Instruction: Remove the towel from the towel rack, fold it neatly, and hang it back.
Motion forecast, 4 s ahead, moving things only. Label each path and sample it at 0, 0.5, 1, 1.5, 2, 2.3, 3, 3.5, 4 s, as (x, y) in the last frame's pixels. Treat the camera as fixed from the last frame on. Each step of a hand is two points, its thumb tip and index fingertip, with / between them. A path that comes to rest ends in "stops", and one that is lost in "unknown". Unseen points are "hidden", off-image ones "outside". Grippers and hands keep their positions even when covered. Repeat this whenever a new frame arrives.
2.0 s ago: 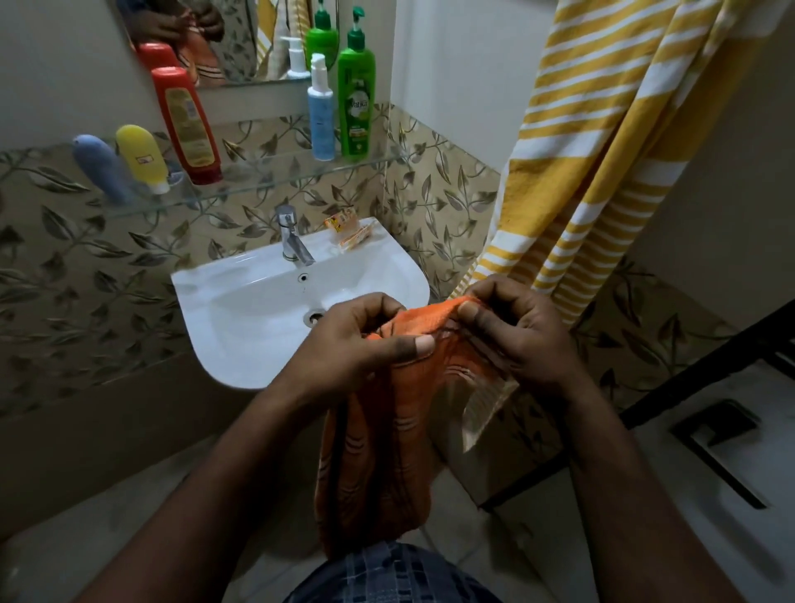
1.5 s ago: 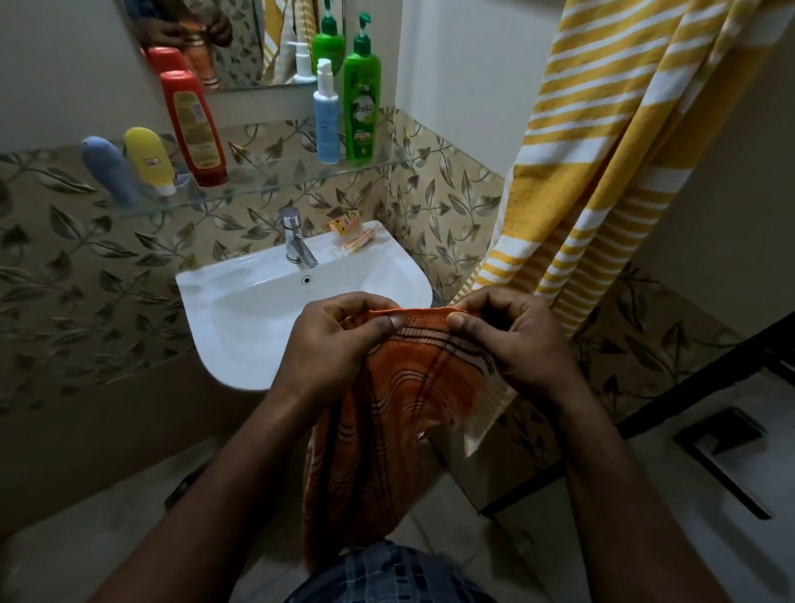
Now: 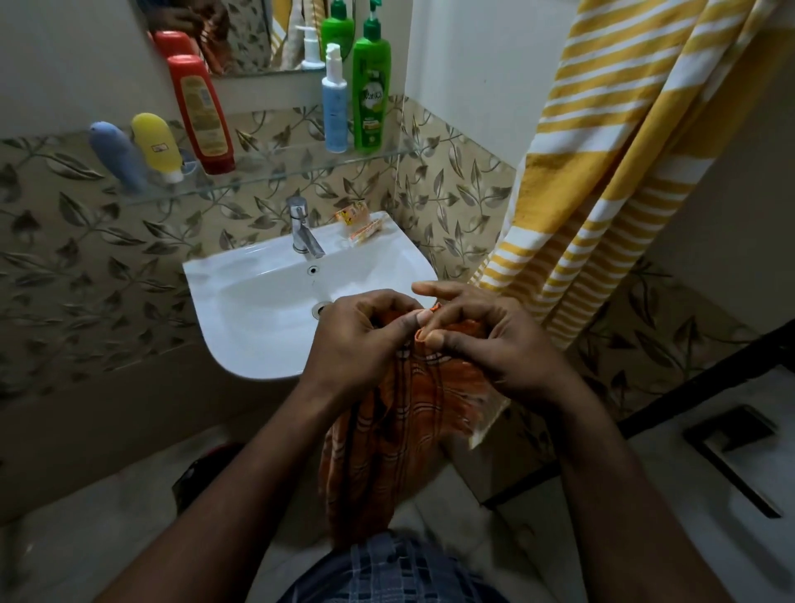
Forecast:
orange plaid towel: (391, 423) (400, 401) (402, 411) (387, 424) (413, 419) (400, 438) (413, 433) (412, 423) (436, 391)
left hand: (422, 312)/(424, 316) (393, 323)/(387, 330) (398, 311)/(416, 314) (366, 276)/(353, 295) (393, 309)/(391, 327) (420, 329)/(417, 338) (409, 327)/(417, 335) (414, 344)/(412, 340) (395, 371)/(389, 371)
right hand: (430, 338)/(425, 332) (481, 296)/(480, 291) (447, 336)/(441, 277) (408, 367)/(411, 347) (440, 331)/(448, 325) (417, 351)/(409, 332) (439, 356)/(433, 351) (434, 331)/(430, 327) (508, 257)/(519, 257)

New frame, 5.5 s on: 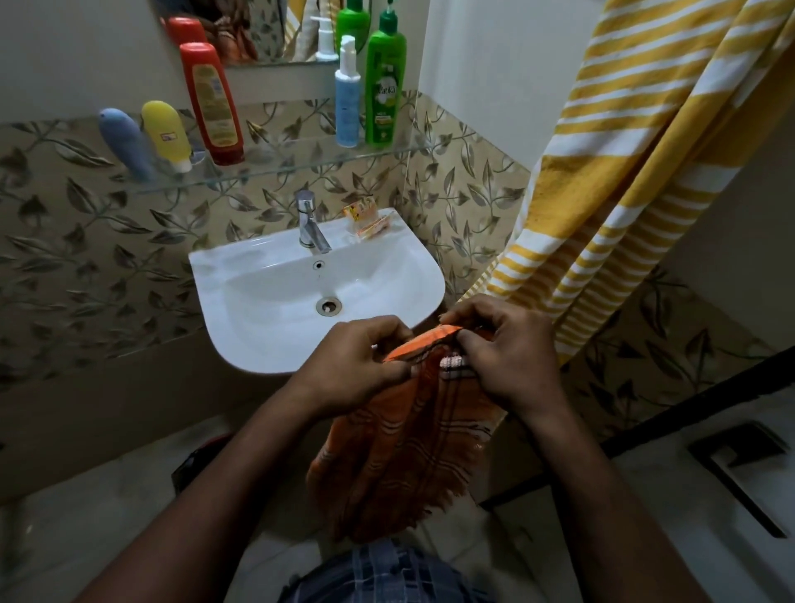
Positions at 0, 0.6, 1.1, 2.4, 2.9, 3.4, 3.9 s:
orange plaid towel: (404, 435) (408, 434) (389, 419) (401, 418) (402, 433) (397, 419) (394, 431)
left hand: (415, 367)/(410, 354) (406, 321)/(410, 332) (382, 350)/(374, 348) (355, 346)/(355, 342) (415, 331)/(407, 328) (339, 376)/(338, 387) (417, 339)/(420, 325)
right hand: (460, 332)/(447, 321) (425, 347)/(423, 299) (470, 322)/(462, 313) (461, 307)/(463, 301) (415, 356)/(400, 325) (494, 308)/(484, 297) (420, 350)/(399, 319)

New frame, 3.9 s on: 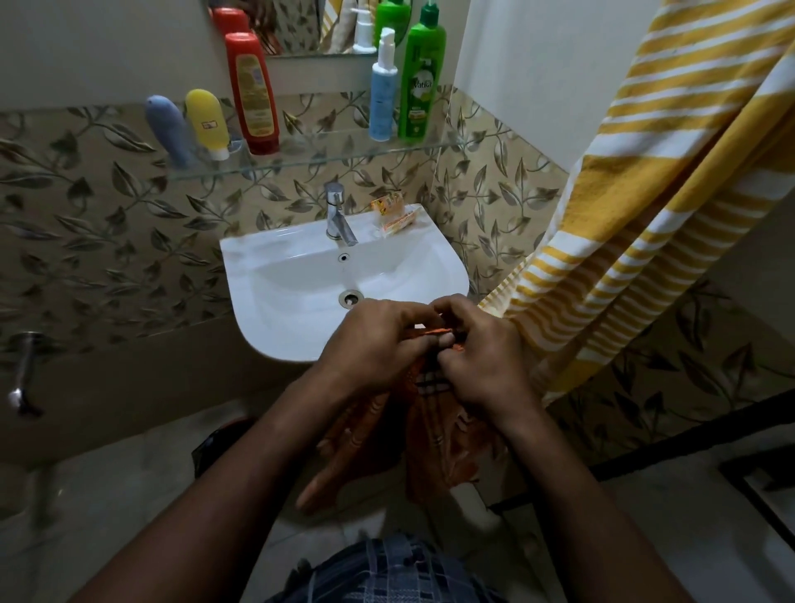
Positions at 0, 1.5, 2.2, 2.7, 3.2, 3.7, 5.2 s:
orange plaid towel: (416, 425) (405, 423) (421, 438) (437, 420) (419, 416) (414, 419) (415, 426)
left hand: (444, 335)/(448, 321) (443, 299)/(432, 279) (452, 296)/(456, 291) (447, 284)/(454, 293) (449, 281)/(458, 293) (453, 273)/(458, 274) (466, 323)/(442, 283)
right hand: (446, 346)/(427, 315) (470, 344)/(473, 331) (473, 315)/(501, 325) (478, 310)/(494, 306) (466, 315)/(470, 300) (462, 293)/(468, 295) (472, 273)/(482, 287)

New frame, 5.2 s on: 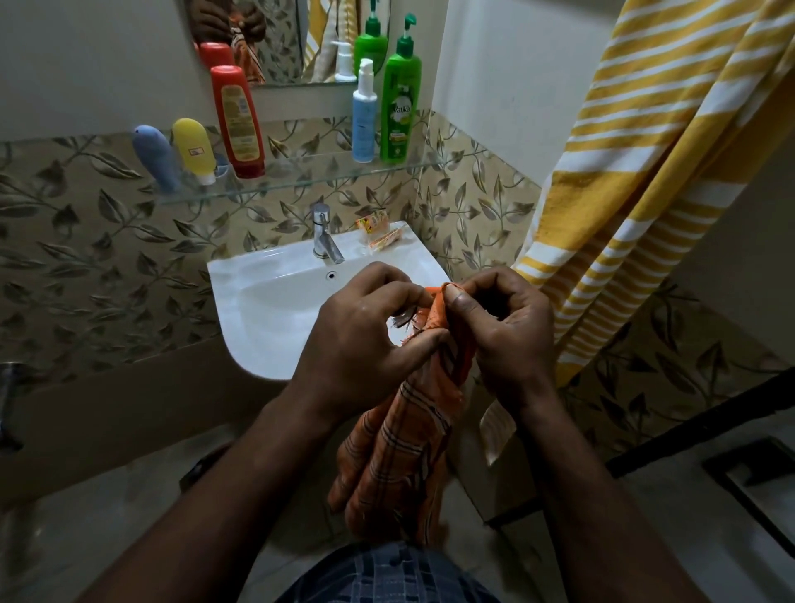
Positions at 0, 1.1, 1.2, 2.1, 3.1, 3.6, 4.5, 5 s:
orange plaid towel: (404, 435) (402, 429) (398, 429) (403, 433) (407, 427) (418, 431) (424, 430) (402, 414)
left hand: (449, 333)/(425, 295) (441, 300)/(417, 296) (438, 300)/(418, 298) (399, 294)/(412, 280) (417, 277)/(410, 300) (424, 301)/(438, 306) (433, 310)/(435, 312) (427, 283)/(423, 286)
right hand: (453, 284)/(462, 297) (448, 331)/(461, 326) (442, 325)/(456, 309) (433, 318)/(432, 316) (460, 318)/(465, 318) (455, 306)/(462, 313) (437, 308)/(450, 313) (430, 342)/(423, 341)

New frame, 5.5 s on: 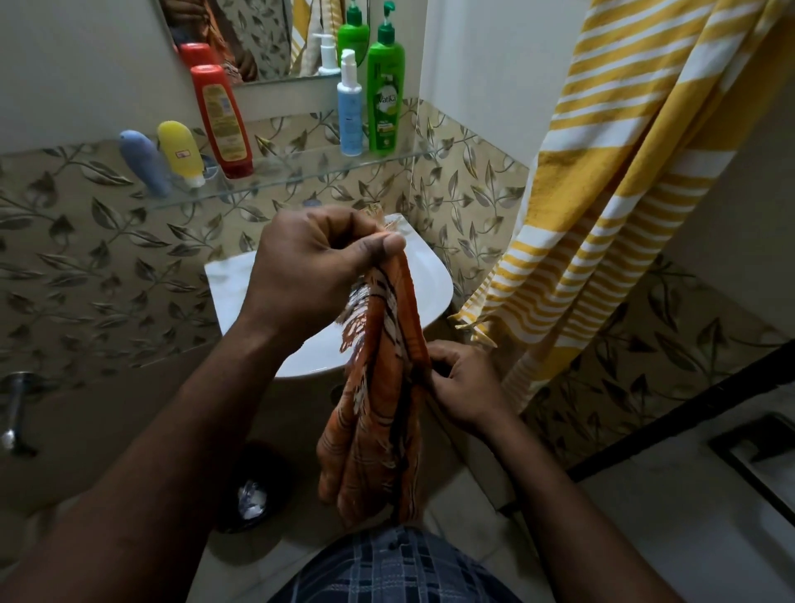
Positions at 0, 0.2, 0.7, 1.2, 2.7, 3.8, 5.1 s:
orange plaid towel: (379, 395) (380, 385) (379, 382) (358, 380) (356, 342) (400, 374) (366, 377)
left hand: (397, 239)/(391, 244) (383, 220)/(383, 226) (364, 214)/(376, 227) (363, 203)/(376, 216) (288, 178)/(293, 189) (330, 287)/(346, 293) (330, 257)/(333, 256)
right hand: (407, 359)/(403, 356) (408, 364)/(402, 366) (388, 362)/(386, 347) (390, 306)/(414, 301) (431, 300)/(432, 295) (474, 316)/(450, 294) (436, 331)/(433, 323)

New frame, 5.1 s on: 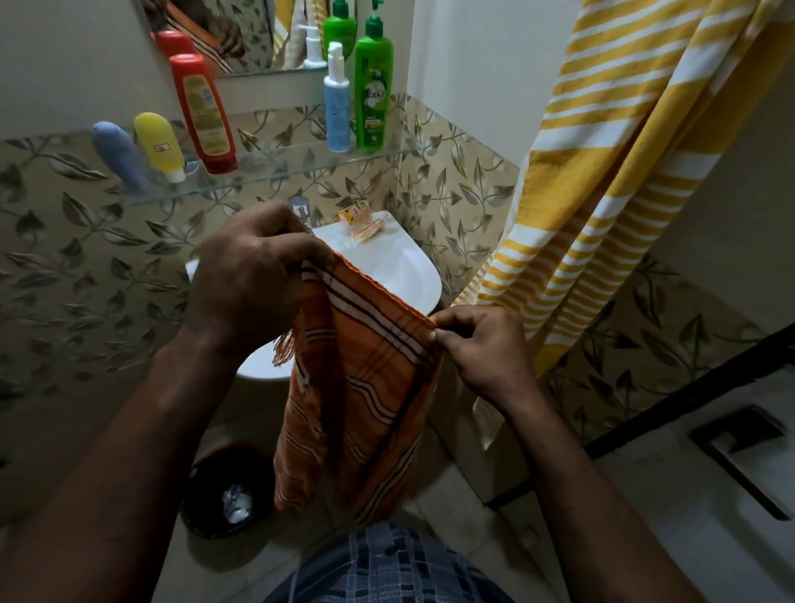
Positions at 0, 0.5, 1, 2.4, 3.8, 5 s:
orange plaid towel: (360, 379) (384, 380) (424, 411) (397, 405) (377, 377) (361, 351)
left hand: (324, 257)/(326, 256) (316, 280)/(339, 282) (416, 294)/(417, 327) (413, 285)/(392, 332) (358, 247)/(369, 272) (348, 186)/(361, 211)
right hand: (430, 331)/(427, 323) (435, 315)/(427, 316) (435, 313)/(422, 310) (419, 330)/(412, 321) (423, 330)/(414, 317) (374, 313)/(392, 298)

